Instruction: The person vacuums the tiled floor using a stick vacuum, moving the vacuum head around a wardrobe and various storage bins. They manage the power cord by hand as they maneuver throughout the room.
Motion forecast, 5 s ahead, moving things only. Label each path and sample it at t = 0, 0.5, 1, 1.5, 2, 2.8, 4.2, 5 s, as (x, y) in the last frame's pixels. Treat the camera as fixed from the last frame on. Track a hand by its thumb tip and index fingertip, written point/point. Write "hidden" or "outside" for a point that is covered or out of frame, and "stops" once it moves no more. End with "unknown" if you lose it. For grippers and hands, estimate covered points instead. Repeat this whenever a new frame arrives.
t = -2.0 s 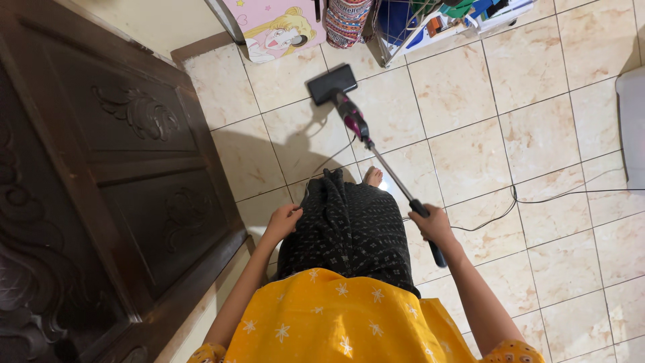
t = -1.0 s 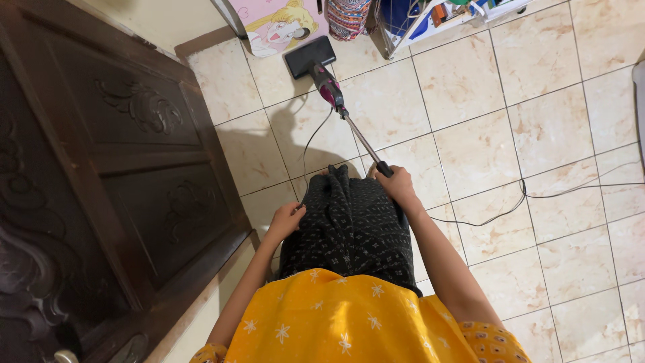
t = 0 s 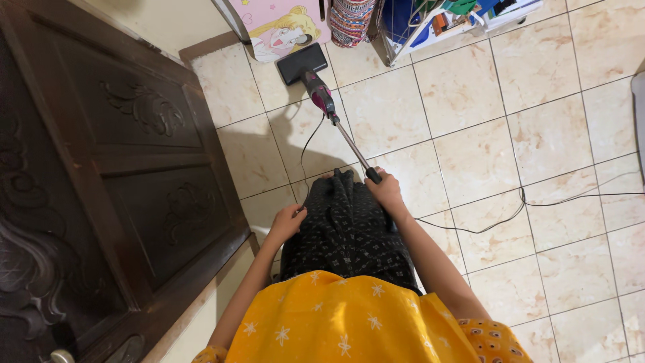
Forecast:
black and magenta stick vacuum: (324, 100) (319, 99) (354, 118) (371, 130) (376, 96) (427, 185) (517, 91) (516, 104)
black power cord: (303, 169) (299, 170) (318, 180) (321, 184) (323, 171) (352, 194) (423, 154) (450, 122)
left hand: (305, 211)/(304, 210) (303, 214)/(302, 213) (301, 212)/(299, 209) (306, 207)/(304, 203) (306, 208)/(305, 206) (332, 199)/(330, 196) (412, 170)/(404, 165) (442, 117)/(432, 119)
right hand: (365, 179)/(375, 180) (352, 181)/(364, 185) (412, 198)/(421, 200) (417, 228)/(424, 231) (415, 179)/(421, 185) (470, 306)/(477, 309) (515, 184)/(517, 191) (529, 217)/(530, 222)

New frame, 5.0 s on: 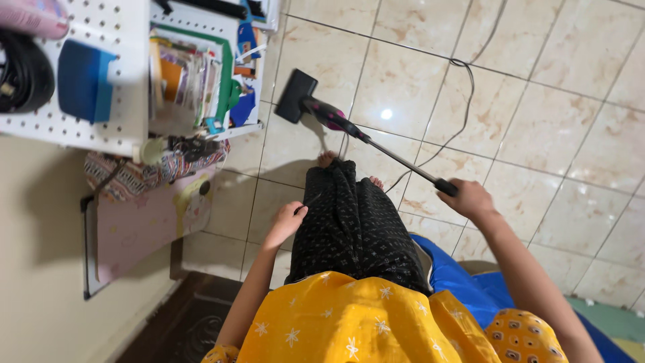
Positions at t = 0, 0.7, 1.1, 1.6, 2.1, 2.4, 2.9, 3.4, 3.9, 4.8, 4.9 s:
black and magenta stick vacuum: (339, 122) (421, 187) (433, 160) (506, 81) (517, 55) (491, 109) (484, 75) (464, 39) (429, 97) (332, 42) (332, 42)
black power cord: (316, 197) (468, 134) (343, 168) (405, 141) (431, 123) (424, 152) (414, 148) (392, 148) (399, 150) (353, 149) (353, 149)
left hand: (306, 208)/(304, 210) (311, 190)/(305, 192) (323, 180)/(317, 180) (358, 177)/(353, 172) (386, 181)/(379, 173) (391, 184)/(383, 178) (393, 178)/(385, 172) (382, 192)/(372, 185) (379, 182)/(371, 176) (367, 201)/(357, 196) (367, 199)/(357, 194)
right hand: (439, 194)/(447, 188) (455, 312)/(455, 319) (428, 275)/(424, 283) (510, 181)/(508, 195) (530, 160)/(531, 172) (536, 225)/(538, 233) (533, 185)/(536, 198) (517, 137)/(525, 148) (546, 176)/(556, 179) (421, 92)/(432, 91) (422, 95)/(432, 93)

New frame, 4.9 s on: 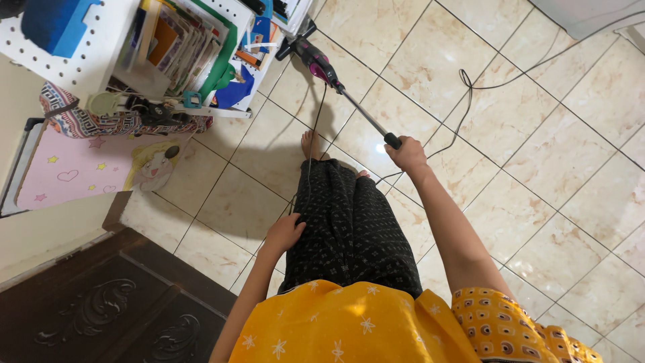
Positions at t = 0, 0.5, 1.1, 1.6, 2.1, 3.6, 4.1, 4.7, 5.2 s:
black and magenta stick vacuum: (324, 70) (379, 122) (386, 101) (351, 25) (373, 57) (494, 11) (498, 51) outside outside
black power cord: (309, 171) (329, 187) (328, 132) (321, 83) (327, 77) (403, 38) (415, 46) (410, 18) outside
left hand: (304, 223)/(298, 215) (311, 211)/(307, 204) (316, 142)/(318, 140) (320, 96)/(317, 91) (318, 79)/(321, 76) (391, 47)/(392, 47) (401, 48)/(400, 48) (403, 25)/(401, 25) outside
right hand: (386, 148)/(397, 149) (454, 215)/(466, 219) (439, 202)/(448, 209) (391, 125)/(401, 131) (418, 173)/(428, 177) (510, 128)/(511, 141) (553, 169)/(556, 181) (584, 60)/(589, 72) outside

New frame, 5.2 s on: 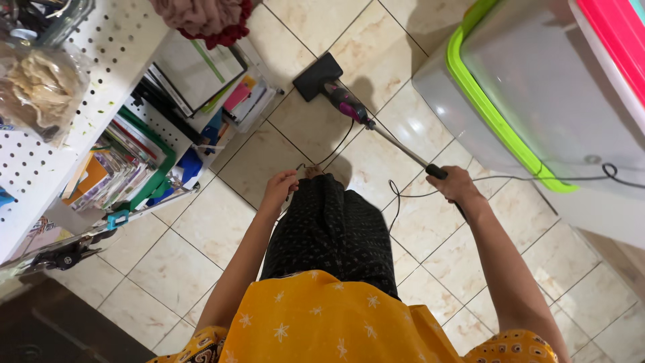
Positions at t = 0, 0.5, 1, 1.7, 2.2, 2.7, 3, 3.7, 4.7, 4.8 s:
black and magenta stick vacuum: (353, 107) (322, 65) (305, 49) (269, 38) (268, 8) outside outside outside (393, 45) (396, 33)
black power cord: (302, 166) (295, 161) (299, 158) (270, 168) (256, 160) (261, 149) (274, 122) (313, 88) (315, 120) (317, 113)
left hand: (293, 177)/(296, 172) (290, 182)/(293, 177) (300, 183)/(302, 178) (277, 188)/(279, 183) (256, 180)/(260, 176) (256, 168)/(259, 164) (272, 137)/(273, 136) (307, 118)/(308, 116) (304, 137)/(307, 137) (306, 133)/(309, 133)
right hand: (426, 178)/(438, 182) (407, 112)/(419, 114) (381, 100)/(393, 103) (290, 112)/(295, 109) (262, 88)/(274, 86) (277, 38)/(284, 40) (292, 0)/(295, 3) outside (437, 143)/(438, 152) (442, 127)/(443, 137)

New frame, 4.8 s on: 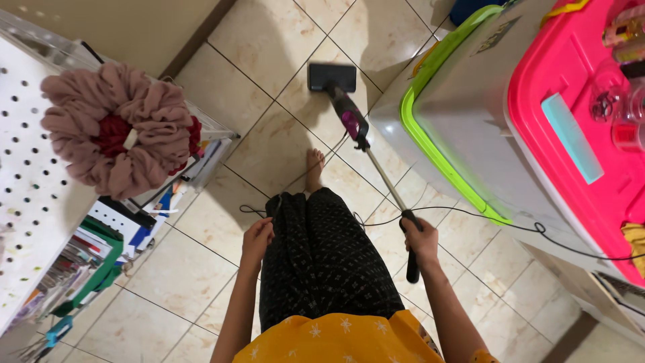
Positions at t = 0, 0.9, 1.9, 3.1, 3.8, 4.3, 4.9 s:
black and magenta stick vacuum: (354, 122) (372, 38) (366, 15) (411, 53) (437, 5) (389, 65) (328, 66)
black power cord: (280, 198) (284, 146) (261, 134) (306, 126) (325, 144) (276, 180) (261, 215)
left hand: (270, 223)/(273, 219) (276, 164)/(278, 162) (248, 155)/(250, 152) (292, 148)/(292, 142) (295, 194)/(289, 190) (263, 204)/(260, 200) (254, 241)/(252, 235)
right hand: (403, 220)/(404, 226) (413, 115)/(413, 114) (389, 83)/(389, 87) (400, 128)/(414, 131) (435, 54)/(429, 65) (429, 151)/(428, 161) (398, 138)/(400, 147)

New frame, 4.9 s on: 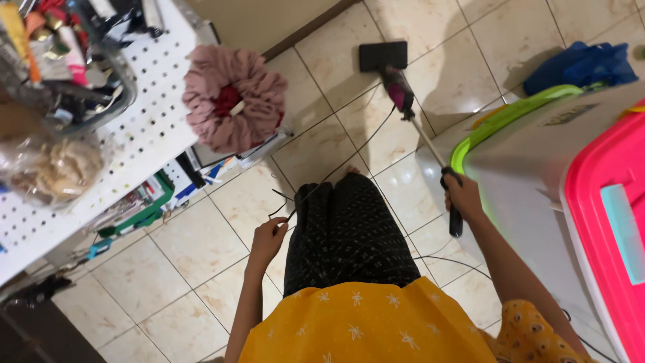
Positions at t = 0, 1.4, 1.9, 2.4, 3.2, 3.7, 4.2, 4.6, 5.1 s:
black and magenta stick vacuum: (401, 95) (321, 57) (381, 49) (437, 41) (394, 134) (364, 150) (347, 134) (379, 174) (351, 206)
black power cord: (299, 206) (315, 213) (339, 187) (353, 197) (348, 302) (366, 314) (387, 312) (403, 313) (421, 308)
left hand: (286, 225)/(285, 220) (313, 232)/(309, 227) (340, 193)/(337, 189) (348, 210)/(344, 208) (346, 325)/(341, 316) (364, 336)/(358, 326) (392, 324)/(383, 315) (410, 324)/(400, 316) (431, 318)/(419, 312)
right hand: (445, 177)/(445, 185) (361, 30)/(353, 41) unknown

